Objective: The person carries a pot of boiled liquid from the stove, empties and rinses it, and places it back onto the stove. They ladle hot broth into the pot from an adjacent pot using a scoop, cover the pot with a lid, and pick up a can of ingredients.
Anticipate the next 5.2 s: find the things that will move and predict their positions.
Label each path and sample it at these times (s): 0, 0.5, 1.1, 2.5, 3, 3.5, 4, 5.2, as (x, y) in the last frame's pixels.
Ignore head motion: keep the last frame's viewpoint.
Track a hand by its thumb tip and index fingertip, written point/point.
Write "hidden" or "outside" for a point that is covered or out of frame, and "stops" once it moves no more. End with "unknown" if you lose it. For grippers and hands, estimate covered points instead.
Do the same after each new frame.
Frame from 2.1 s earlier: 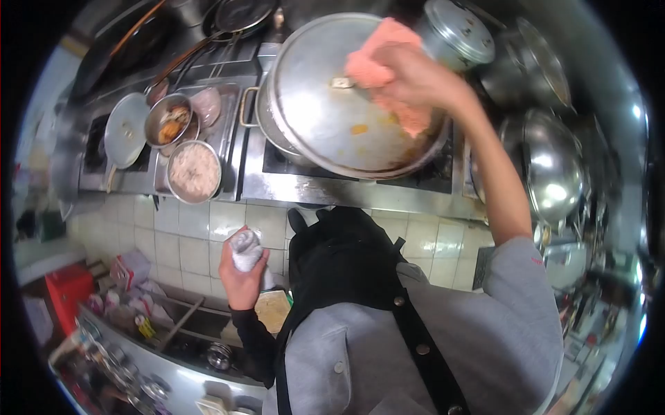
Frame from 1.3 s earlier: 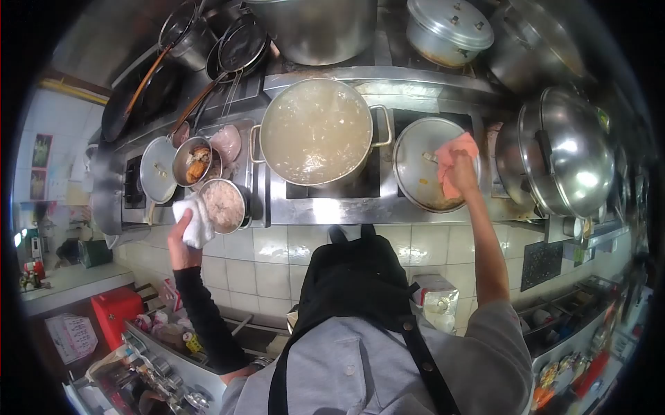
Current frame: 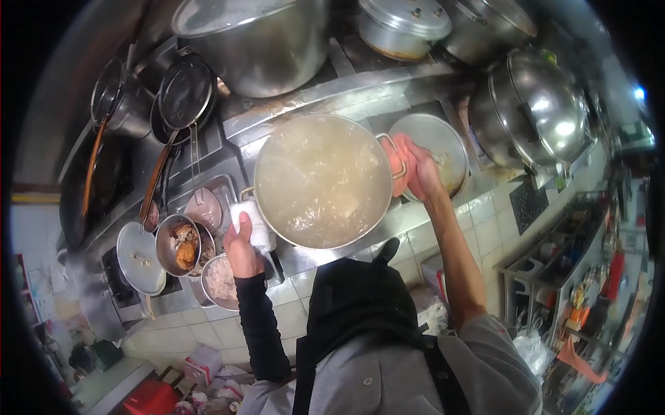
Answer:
pink cloth: (400, 163) (495, 216) (576, 295) (613, 250) (620, 224) (623, 201) (619, 184) (604, 162)
rolled white towel: (253, 225) (349, 263) (555, 240) (614, 203) (616, 187) (618, 170) (612, 158) hidden
soup pot with brass handles: (323, 181) (419, 219) (555, 260) (605, 228) (610, 206) (613, 185) (608, 172) (592, 160)
left hand: (243, 214)/(251, 209) (349, 251)/(347, 238) (564, 231)/(556, 228) (616, 204)/(613, 205) (617, 186)/(616, 187) (619, 170)/(617, 171) (613, 158)/(612, 158) (597, 153)/(595, 153)
right hand: (409, 139)/(392, 138) (512, 201)/(500, 193) (585, 295)/(583, 286) (615, 254)/(615, 251) (621, 227)/(620, 224) (624, 202)/(623, 200) (620, 185)/(618, 183) (605, 161)/(604, 161)

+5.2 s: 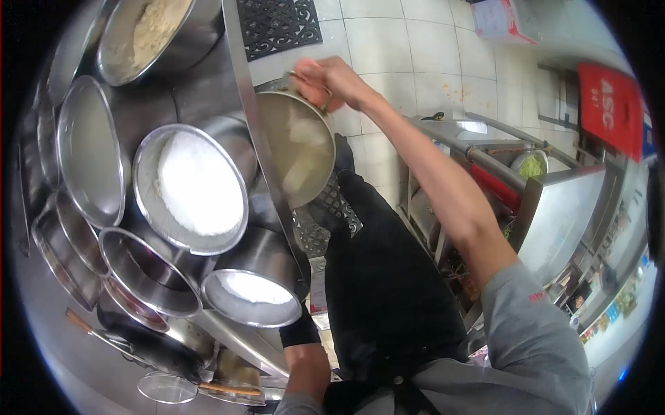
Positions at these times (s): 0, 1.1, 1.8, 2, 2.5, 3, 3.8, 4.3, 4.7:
pink cloth: (313, 85) (270, 42) (414, 142) (342, 218) (300, 361) (328, 404) (378, 389) (459, 376) (461, 376)
rolled white towel: hidden (308, 206) (325, 412) outside outside outside outside outside outside
soup pot with brass handles: (293, 149) (281, 138) stops
left hand: (265, 228)/(265, 218) (293, 213)/(294, 200) outside/(321, 406) outside outside outside outside outside outside
right hand: (307, 69)/(302, 81) (249, 18)/(253, 27) (396, 280)/(395, 255) (330, 357)/(334, 347) (319, 414)/(314, 414) outside outside outside (395, 409)/(395, 407)

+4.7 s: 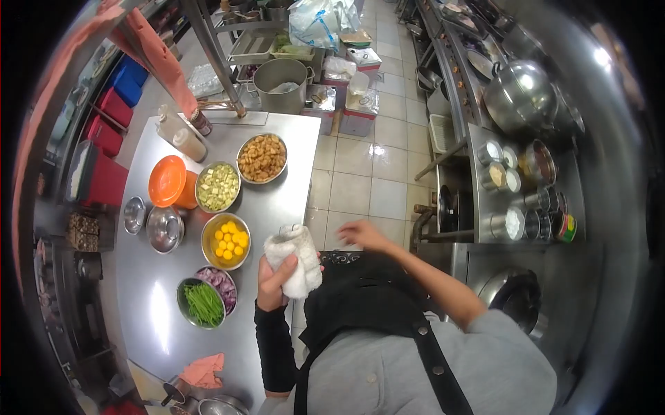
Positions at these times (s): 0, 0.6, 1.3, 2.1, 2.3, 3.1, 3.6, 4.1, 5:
rolled white towel: (294, 260) (350, 94) (242, 95) (272, 95) (281, 95) (345, 52) (423, 52) (562, 206) (581, 360)
tall aluminium stockpot: (281, 85) (281, 85) (281, 85) (308, 94) (315, 97) (376, 74) (429, 105) (522, 225) (562, 339)
left hand: (294, 258)/(301, 237) (354, 90)/(351, 94) (242, 87)/(239, 96) (275, 85)/(272, 86) (276, 85)/(273, 87) (350, 54)/(347, 54) (431, 56)/(425, 50) (569, 209)/(566, 200) (581, 364)/(586, 357)
right hand: (347, 237)/(343, 235) (392, 137)/(392, 138) (290, 86)/(292, 87) (355, 40)/(355, 38) (342, 42)/(342, 43) (434, 123)/(432, 122) (451, 186)/(447, 183) (520, 321)/(510, 319) (540, 362)/(539, 361)

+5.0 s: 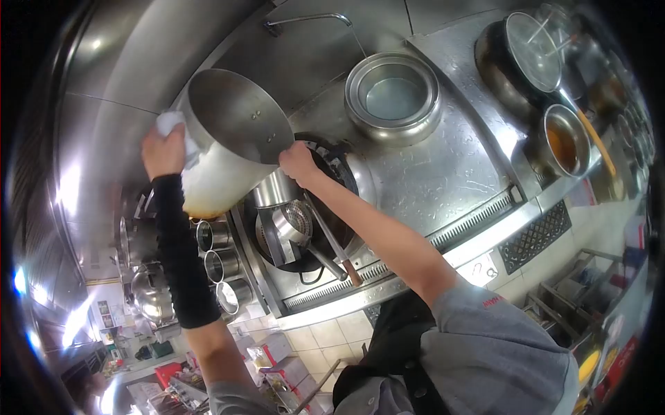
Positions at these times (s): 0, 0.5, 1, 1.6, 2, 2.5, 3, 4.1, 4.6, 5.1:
rolled white towel: (177, 133) (222, 83) (211, 97) (188, 117) (189, 117) (201, 98) (206, 94) (220, 96) (222, 94) (232, 88)
tall aluminium stockpot: (233, 135) (228, 120) (247, 122) (238, 124) (239, 124) (246, 119) (247, 118) (253, 119) (253, 119) (259, 118)
left hand: (176, 125)/(167, 125) (227, 76)/(215, 78) (216, 92)/(204, 89) (193, 111)/(180, 111) (192, 112)/(182, 111) (208, 92)/(194, 93) (212, 90)/(201, 90) (227, 91)/(214, 86) (230, 91)/(216, 85) (238, 85)/(224, 81)
right hand: (282, 154)/(284, 159) (280, 144)/(281, 146) (286, 143)/(288, 148) (368, 85)/(360, 86) (404, 87)/(411, 89) (374, 72)/(372, 75) (327, 80)/(326, 78) (307, 103)/(306, 112) (273, 99)/(267, 102) (323, 86)/(318, 88)

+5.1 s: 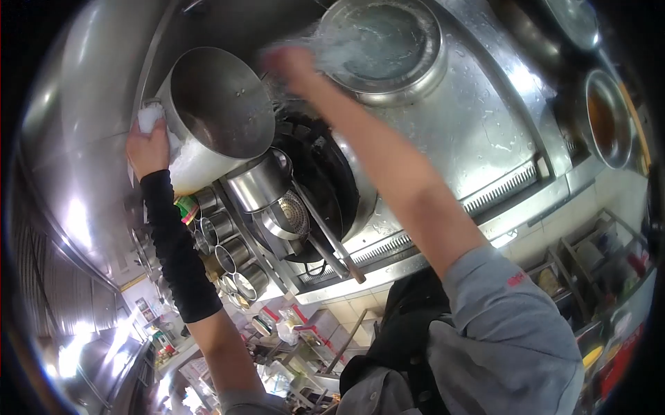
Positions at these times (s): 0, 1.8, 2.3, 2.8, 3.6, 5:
rolled white towel: (155, 122) (146, 148) (149, 137) (168, 118) (129, 296) (262, 411)
tall aluminium stockpot: (216, 116) (211, 123) (211, 118) (227, 110) (148, 198) (255, 391)
left hand: (158, 119)/(144, 117) (147, 141)/(138, 138) (150, 132)/(139, 131) (171, 115)/(157, 114) (122, 290)/(118, 284) (260, 412)/(261, 411)
right hand: (280, 57)/(274, 60) (378, 56)/(382, 55) (240, 114)/(243, 122) (263, 154)/(268, 155) (229, 227)/(224, 201) (295, 332)/(297, 327)

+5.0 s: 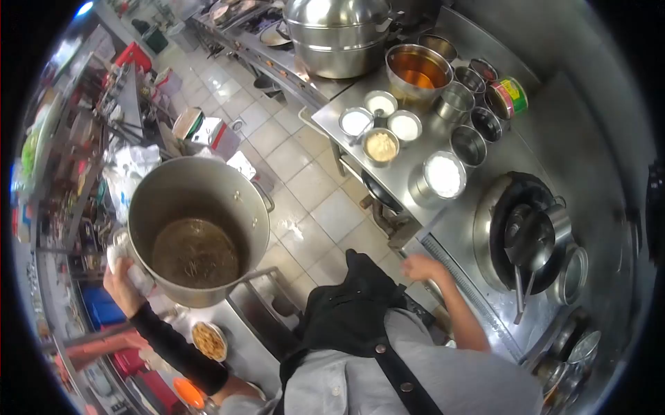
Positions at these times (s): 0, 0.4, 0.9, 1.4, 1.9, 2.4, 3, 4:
rolled white towel: (127, 261) (137, 181) (153, 85) (199, 5) outside (227, 4) outside (292, 47)
tall aluminium stockpot: (198, 228) (181, 162) (183, 73) (217, 4) outside outside stops
left hand: (121, 258)/(125, 255) (134, 178)/(136, 177) (153, 81)/(155, 80) (199, 2)/(200, 2) outside (227, 2)/(230, 2) outside (281, 46)/(303, 55)
right hand: (405, 270)/(404, 268) (268, 171)/(271, 169) (335, 192)/(336, 198) (300, 150)/(300, 153) (264, 119)/(264, 122) (217, 126)/(217, 129) (220, 121)/(224, 140) (408, 47)/(409, 48)

